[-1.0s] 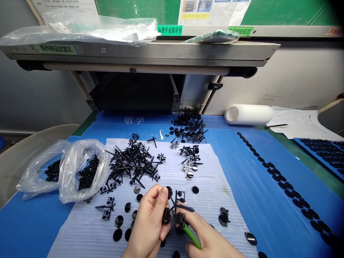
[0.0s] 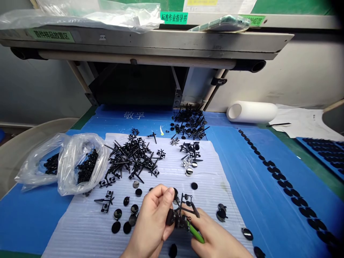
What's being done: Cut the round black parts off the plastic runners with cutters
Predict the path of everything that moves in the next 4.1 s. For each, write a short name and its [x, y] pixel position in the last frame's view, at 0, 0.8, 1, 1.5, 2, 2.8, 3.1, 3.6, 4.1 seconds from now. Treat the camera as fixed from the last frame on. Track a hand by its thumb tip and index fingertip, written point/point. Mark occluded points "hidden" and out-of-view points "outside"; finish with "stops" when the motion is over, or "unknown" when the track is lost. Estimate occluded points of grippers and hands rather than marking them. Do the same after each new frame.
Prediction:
green-handled cutters: [193, 230] [180, 200] [177, 198] [151, 173] [198, 157] [195, 180] [194, 196] [189, 216] [189, 216]
black plastic runner with discs: [183, 209] [177, 179] [172, 177] hidden hidden hidden hidden hidden hidden
black plastic runner with discs: hidden hidden hidden hidden hidden [174, 175] [173, 182] [180, 194] [182, 196]
left hand: [173, 187]/[171, 205] [165, 182]/[169, 195] [160, 181]/[164, 193] [139, 167]/[142, 177] [229, 192]/[227, 201] [167, 171]/[169, 182] [164, 170]/[167, 181] [171, 176]/[169, 192] [170, 177]/[168, 194]
right hand: [199, 242]/[176, 229] [186, 212]/[177, 199] [184, 208]/[175, 199] [167, 180]/[161, 175] [199, 163]/[197, 158] [193, 176]/[193, 176] [195, 208]/[188, 196] [197, 230]/[176, 213] [194, 224]/[180, 218]

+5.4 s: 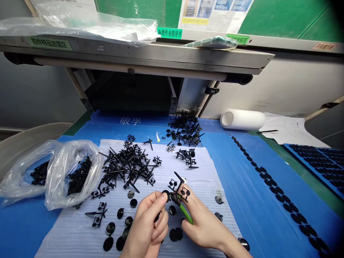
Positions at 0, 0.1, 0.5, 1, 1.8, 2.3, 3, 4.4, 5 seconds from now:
green-handled cutters: [183, 208] [182, 208] [173, 204] [197, 163] [225, 242] [208, 250] [202, 232] [195, 231] [196, 215]
black plastic runner with discs: [178, 188] [178, 187] [167, 183] hidden hidden hidden hidden hidden hidden
black plastic runner with discs: hidden hidden hidden hidden [201, 192] [194, 202] [193, 211] [191, 211] [198, 191]
left hand: [165, 192]/[162, 207] [165, 191]/[162, 207] [156, 190]/[151, 205] [175, 191]/[172, 199] [181, 182]/[187, 191] [175, 182]/[180, 196] [177, 184]/[174, 205] [177, 187]/[173, 207] [182, 191]/[178, 213]
right hand: [190, 221]/[170, 197] [189, 220]/[170, 197] [181, 213]/[170, 205] [197, 173]/[198, 171] [218, 209]/[216, 217] [208, 221]/[202, 228] [206, 247]/[186, 220] [200, 239]/[190, 229] [200, 229]/[184, 195]

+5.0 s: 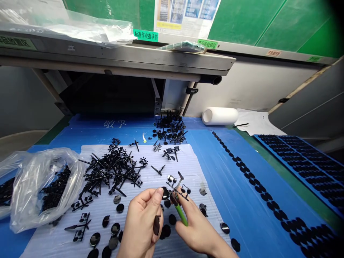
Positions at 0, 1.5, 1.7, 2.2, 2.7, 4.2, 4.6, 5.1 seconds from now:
green-handled cutters: [179, 209] [172, 192] [192, 167] [228, 173] [221, 170] [204, 215] [182, 242] [186, 250]
black plastic runner with discs: hidden hidden hidden hidden [165, 148] [176, 212] [173, 216] [177, 227]
round black plastic disc: hidden hidden hidden hidden hidden [164, 201] [161, 204] [166, 210]
right hand: [183, 221]/[168, 191] [180, 200]/[166, 189] [196, 184]/[193, 178] [226, 185]/[227, 182] [214, 181]/[217, 178] [193, 231]/[189, 210] outside/[173, 245] outside/[167, 252]

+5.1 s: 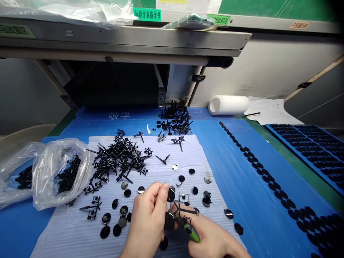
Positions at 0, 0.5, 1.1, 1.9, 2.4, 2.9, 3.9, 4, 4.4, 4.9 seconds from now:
green-handled cutters: [190, 231] [186, 226] [176, 204] [162, 198] [161, 195] [153, 190] [163, 168] [177, 167] [214, 177] [203, 145]
black plastic runner with discs: [181, 209] [181, 206] [173, 186] [155, 181] [150, 176] [142, 172] hidden hidden hidden hidden
bare black plastic runner: [163, 160] [163, 160] [163, 160] [163, 160] [163, 160] [163, 160] [163, 160] [163, 160] [163, 160] [161, 153]
round black plastic disc: [170, 194] [170, 193] [159, 187] [142, 186] [140, 188] [134, 187] [144, 185] [158, 179] hidden hidden
left hand: [169, 184]/[162, 207] [168, 183]/[163, 204] [157, 180]/[154, 202] [139, 181]/[139, 203] [138, 183]/[135, 200] [131, 181]/[129, 197] [138, 180]/[137, 199] [151, 179]/[151, 193] [185, 179]/[181, 183] [165, 156]/[164, 158]
right hand: [196, 245]/[172, 232] [190, 235]/[178, 231] [183, 214]/[171, 199] [169, 208]/[158, 198] [170, 205]/[158, 196] [164, 198]/[156, 193] [149, 182]/[157, 175] [167, 177]/[172, 172] [214, 182]/[216, 183] [199, 151]/[199, 147]

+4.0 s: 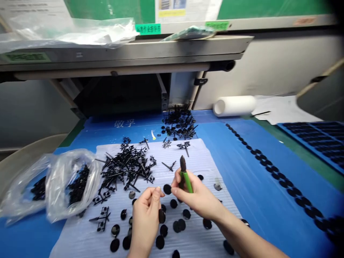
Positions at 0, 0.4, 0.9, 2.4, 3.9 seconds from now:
green-handled cutters: [185, 176] [226, 185] [211, 151] [200, 230] [186, 202]
black plastic runner with discs: [184, 146] [184, 146] [184, 146] [188, 209] [182, 178]
bare black plastic runner: [170, 167] [170, 167] [168, 160] [159, 160] [159, 160]
left hand: [160, 189]/[160, 204] [195, 188]/[190, 192] [172, 164]/[171, 166] [182, 181]/[179, 194] [167, 186]/[168, 197]
right hand: [176, 187]/[181, 182] [226, 191]/[228, 192] [207, 158]/[207, 154] [207, 241]/[174, 218] [192, 214]/[173, 196]

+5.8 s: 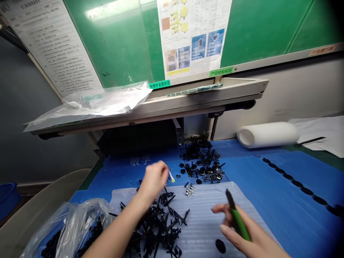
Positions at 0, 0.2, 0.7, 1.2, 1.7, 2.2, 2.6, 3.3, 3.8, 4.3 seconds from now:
green-handled cutters: hidden [230, 226] outside outside outside outside outside outside outside outside
left hand: [167, 168]/[169, 172] [216, 235]/[226, 239] outside outside outside outside outside outside outside outside

